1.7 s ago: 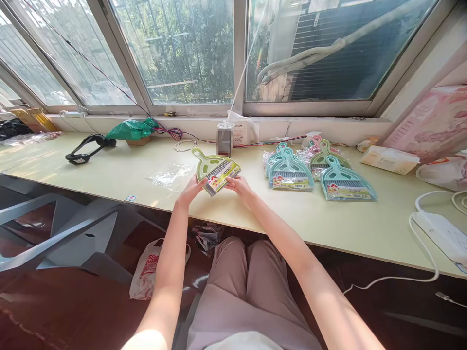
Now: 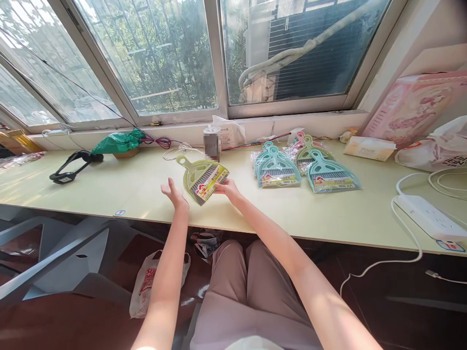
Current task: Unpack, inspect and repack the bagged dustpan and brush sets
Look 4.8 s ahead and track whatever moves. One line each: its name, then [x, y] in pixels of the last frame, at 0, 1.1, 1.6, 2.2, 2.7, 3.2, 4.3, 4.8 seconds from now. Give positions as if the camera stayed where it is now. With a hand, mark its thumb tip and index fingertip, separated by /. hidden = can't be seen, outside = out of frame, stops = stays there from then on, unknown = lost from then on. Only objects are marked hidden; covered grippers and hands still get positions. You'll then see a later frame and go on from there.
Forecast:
green dustpan and brush set: [202, 178] [208, 177] [211, 180] [211, 174] [210, 175] [214, 173] [213, 174] [217, 173]
yellow printed label card: [212, 182] [216, 184] [222, 190] [220, 183] [217, 180] stops
clear plastic bag: [182, 183] [204, 181] [209, 184] [210, 176] [206, 177] [210, 176] [212, 181] [216, 180]
left hand: [173, 177]/[169, 174] [204, 184]/[204, 181] [203, 184]/[203, 181] [214, 186]/[206, 175] [209, 185]/[206, 176] [211, 183]/[210, 176] [197, 174]/[206, 173] [213, 186]/[214, 180]
right hand: [210, 183]/[213, 182] [218, 186]/[219, 182] [225, 183]/[226, 180] [221, 177]/[227, 178] [217, 183]/[220, 174] [219, 180]/[226, 176] stops

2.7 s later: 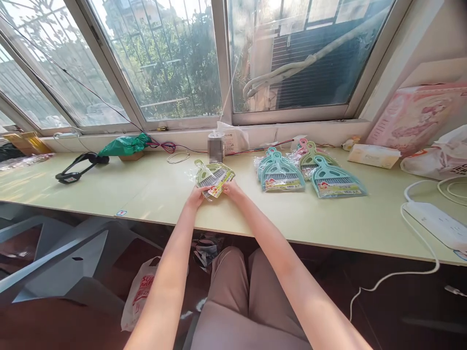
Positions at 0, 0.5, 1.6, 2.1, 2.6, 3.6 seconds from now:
green dustpan and brush set: [213, 177] [218, 176] [217, 177] [220, 176] [214, 178] [223, 186]
clear plastic bag: [209, 179] [214, 178] [216, 182] [220, 182] [213, 181] [223, 191]
left hand: [212, 187]/[210, 179] [215, 185]/[214, 178] [201, 175]/[210, 175] [217, 188]/[217, 183] [211, 187]/[212, 182] [207, 181]/[215, 182]
right hand: [221, 185]/[224, 176] [222, 183]/[229, 179] [221, 181]/[230, 178] [224, 182]/[232, 180] [219, 185]/[220, 178] [239, 194]/[230, 188]

